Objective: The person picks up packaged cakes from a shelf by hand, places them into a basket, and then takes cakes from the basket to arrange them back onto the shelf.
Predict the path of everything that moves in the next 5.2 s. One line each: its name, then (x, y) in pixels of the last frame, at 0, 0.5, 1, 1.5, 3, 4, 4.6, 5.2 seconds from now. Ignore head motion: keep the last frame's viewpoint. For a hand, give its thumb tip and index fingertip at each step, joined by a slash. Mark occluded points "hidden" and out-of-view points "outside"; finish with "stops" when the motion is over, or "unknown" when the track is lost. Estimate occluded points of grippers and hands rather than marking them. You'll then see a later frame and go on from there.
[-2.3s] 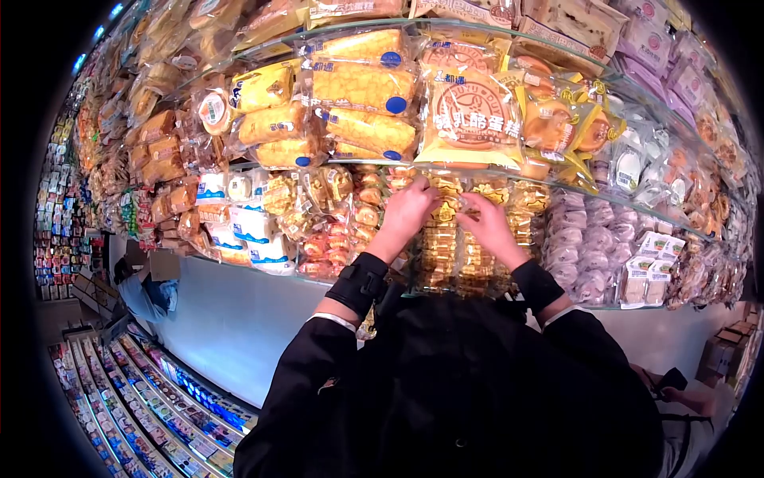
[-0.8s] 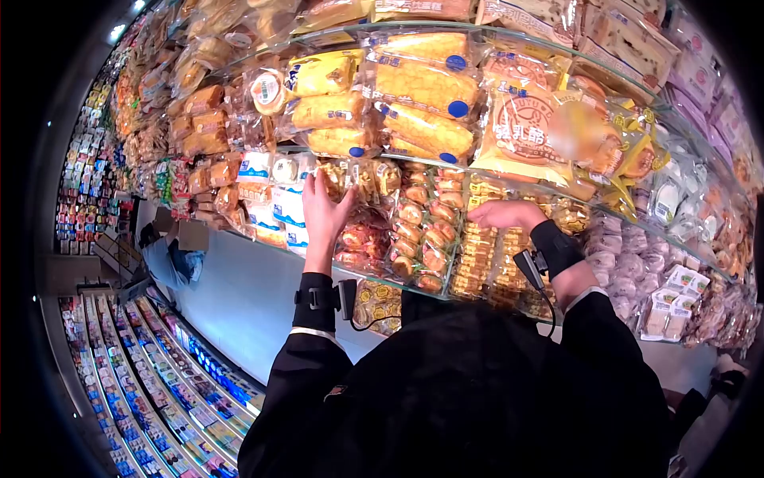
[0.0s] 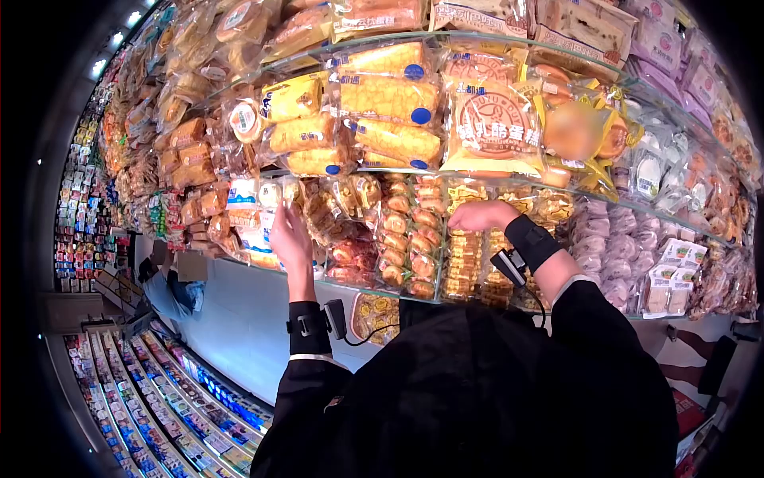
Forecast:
yellow-label wrapped cake: (292, 195) (441, 242) (539, 244) (519, 218) (507, 220) (511, 220) hidden hidden
yellow-label wrapped cake: hidden hidden hidden hidden (323, 208) (336, 199) (491, 251) (549, 252)
left hand: (295, 205)/(285, 199) (407, 238)/(423, 233) (495, 265)/(491, 251) (480, 228)/(484, 212) (477, 224)/(483, 213) (350, 207)/(318, 190) (467, 241)/(480, 232) (551, 259)/(550, 235)
right hand: (460, 224)/(462, 224) (468, 252)/(452, 243) (540, 251)/(546, 239) (529, 227)/(540, 213) (511, 239)/(500, 228) (517, 289)/(499, 283) (504, 271)/(496, 245) (560, 280)/(564, 259)

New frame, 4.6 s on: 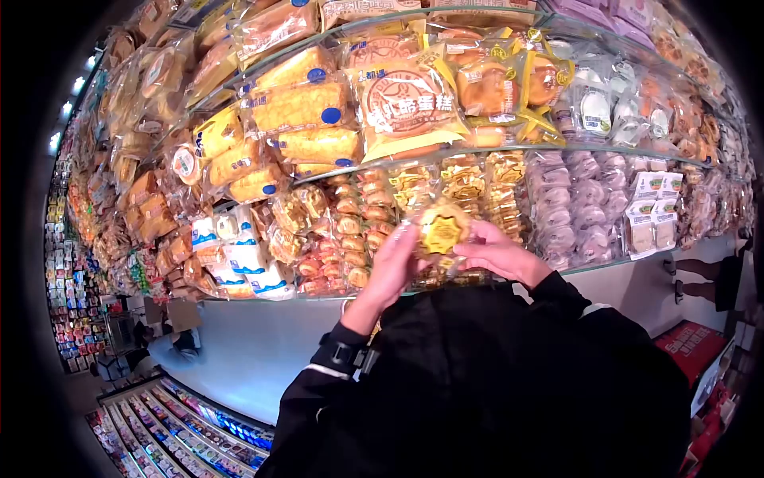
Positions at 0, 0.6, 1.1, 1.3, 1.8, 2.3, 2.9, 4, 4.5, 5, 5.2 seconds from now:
yellow-label wrapped cake: (442, 229) (506, 216) (517, 184) (511, 182) (513, 181) (507, 179) (506, 173) (506, 173) (506, 173) hidden hidden
yellow-label wrapped cake: hidden hidden hidden hidden hidden hidden (314, 200) (304, 203) (317, 249) (435, 259) (423, 223)
left hand: (410, 225)/(424, 213) (506, 222)/(499, 198) (520, 185)/(523, 165) (517, 180)/(519, 164) (511, 182)/(514, 176) (494, 182)/(503, 172) (480, 181)/(488, 166) (316, 191)/(297, 195) (288, 248)/(288, 244) (426, 270)/(417, 249) (412, 221)/(407, 209)
right hand: (458, 246)/(447, 222) (524, 241)/(525, 220) (515, 209)/(516, 197) (509, 203)/(510, 186) (509, 198)/(509, 184) (510, 184)/(511, 184) (525, 155)/(511, 150) (521, 204)/(504, 196) (459, 220)/(437, 213) (446, 238)/(445, 234) (446, 230)/(449, 220)

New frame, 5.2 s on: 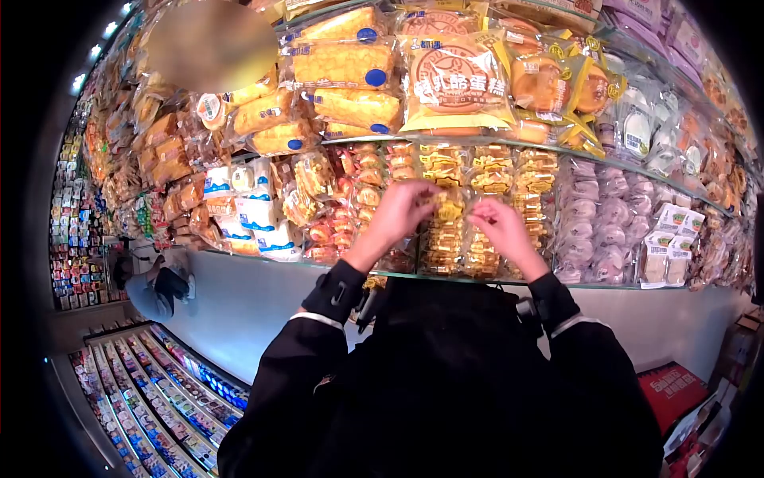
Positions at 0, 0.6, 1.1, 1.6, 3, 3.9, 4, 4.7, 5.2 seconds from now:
yellow-label wrapped cake: (449, 207) (448, 196) (444, 190) (446, 188) (445, 196) stops
yellow-label wrapped cake: hidden hidden hidden (297, 207) (299, 201) (301, 211) (295, 218) (465, 315) (515, 301)
left hand: (438, 203)/(435, 189) (435, 195)/(433, 179) (430, 192)/(428, 175) (429, 191)/(429, 175) (302, 208)/(287, 197) (290, 210)/(278, 210) (285, 219)/(271, 218) (456, 320)/(459, 301) (502, 310)/(498, 284)
right hand: (470, 218)/(474, 209) (464, 203)/(473, 205) (433, 215)/(439, 214) (443, 212)/(440, 213) (454, 257)/(444, 257) (438, 262)/(430, 250) (416, 257)/(411, 246) (472, 304)/(490, 269) (519, 323)/(518, 294)

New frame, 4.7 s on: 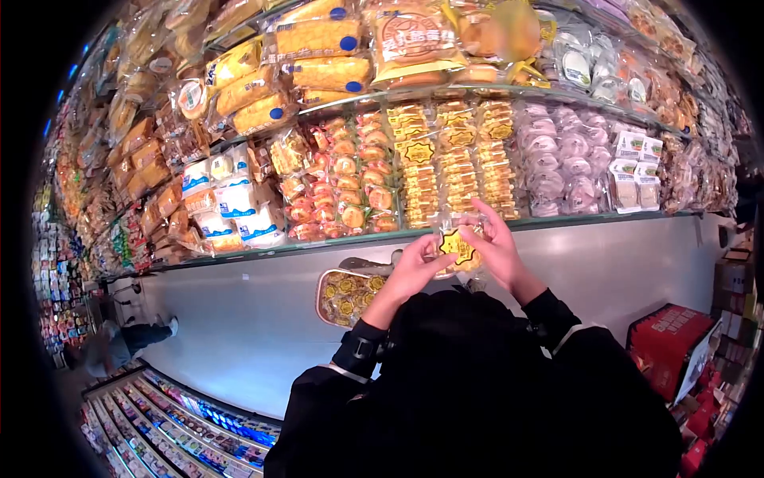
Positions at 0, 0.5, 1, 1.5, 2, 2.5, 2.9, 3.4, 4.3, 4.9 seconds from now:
yellow-label wrapped cake: (458, 246) (503, 223) (482, 146) (463, 129) (459, 135) (459, 138) (459, 141) (459, 141) (459, 141) hidden
yellow-label wrapped cake: hidden hidden (288, 154) (288, 154) (288, 154) (288, 154) (291, 147) (261, 181) (521, 168) (509, 142)
left hand: (451, 253)/(449, 238) (493, 232)/(482, 211) (476, 151)/(474, 138) (460, 128)/(460, 124) (455, 130)/(457, 126) (443, 135)/(445, 128) (309, 143)/(273, 142) (257, 170)/(260, 173) (521, 172)/(521, 164) (506, 136)/(503, 126)
right hand: (463, 229)/(472, 199) (512, 245)/(504, 218) (489, 170)/(477, 163) (466, 161)/(456, 160) (462, 158)/(440, 157) (454, 155)/(440, 154) (489, 190)/(471, 181) (535, 198)/(525, 181) (532, 176)/(530, 154) (504, 175)/(500, 170)

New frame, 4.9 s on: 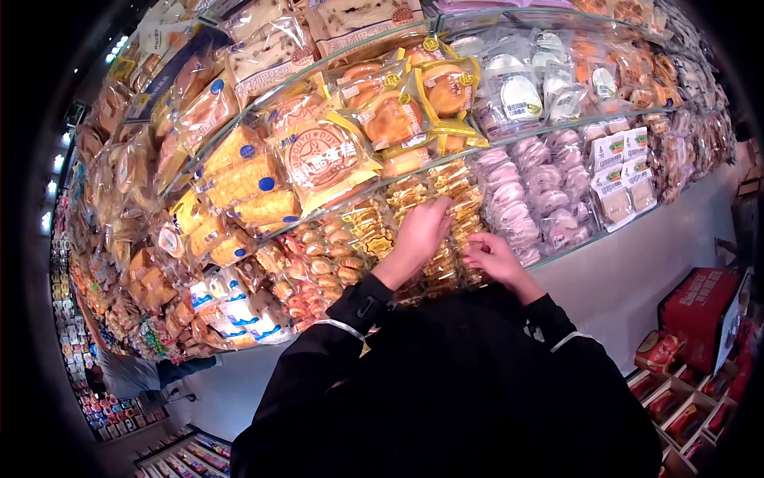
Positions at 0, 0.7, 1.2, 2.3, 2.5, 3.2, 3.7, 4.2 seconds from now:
yellow-label wrapped cake: (458, 219) (457, 208) (456, 199) (441, 204) hidden hidden hidden hidden
yellow-label wrapped cake: (271, 257) (271, 257) (271, 257) (264, 284) (331, 287) (377, 251) (382, 244) (380, 246)
left hand: (452, 215)/(448, 205) (442, 211)/(445, 200) (441, 206)/(442, 196) (255, 284)/(263, 278) (323, 291)/(327, 278) (369, 258)/(364, 243) (369, 253)/(366, 237) (372, 251)/(377, 233)
right hand: (466, 247)/(464, 237) (468, 228)/(470, 226) (460, 225)/(449, 221) (472, 271)/(467, 258) (439, 289)/(432, 276) (405, 273)/(401, 268) (385, 263)/(390, 262) (437, 255)/(438, 257)

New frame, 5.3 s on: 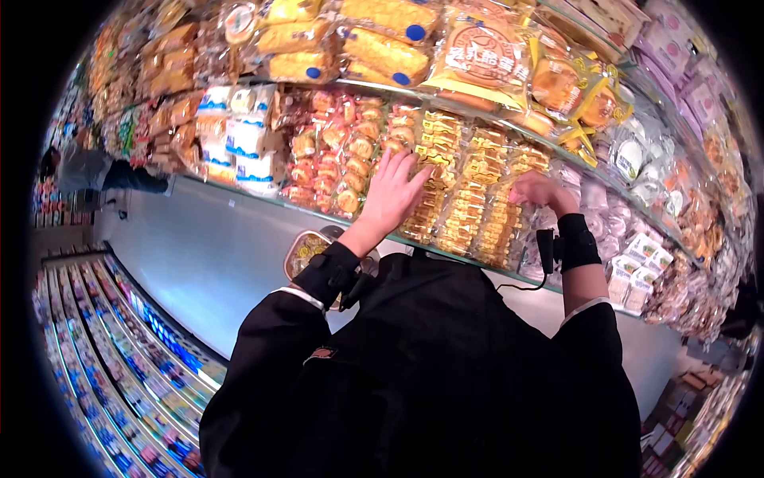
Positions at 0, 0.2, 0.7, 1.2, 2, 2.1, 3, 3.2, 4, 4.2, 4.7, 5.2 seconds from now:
yellow-label wrapped cake: hidden hidden hidden (324, 294) (328, 301) (330, 305) (484, 173) (488, 177) (485, 175) stops
yellow-label wrapped cake: hidden hidden (346, 264) (346, 264) (387, 286) (399, 291) (536, 220) (533, 198) (522, 192) (528, 199) (518, 195) (516, 195)
left hand: (419, 188)/(430, 162) (354, 229)/(352, 212) (334, 388)/(332, 381) (344, 313)/(336, 313) (330, 306)/(323, 303) (333, 309)/(325, 303) (475, 180)/(477, 173) (477, 184)/(489, 171) (478, 189)/(496, 169) (478, 190)/(490, 168) (478, 207)/(489, 193) (475, 201)/(494, 187)
right hand: (513, 188)/(512, 196) (516, 190)/(510, 198) (440, 288)/(429, 288) (362, 265)/(358, 250) (387, 287)/(388, 278) (399, 296)/(401, 286) (533, 232)/(548, 213) (538, 213)/(541, 199) (531, 202)/(533, 196) (535, 223)/(543, 217) (511, 187)/(525, 192) (505, 206)/(499, 199)

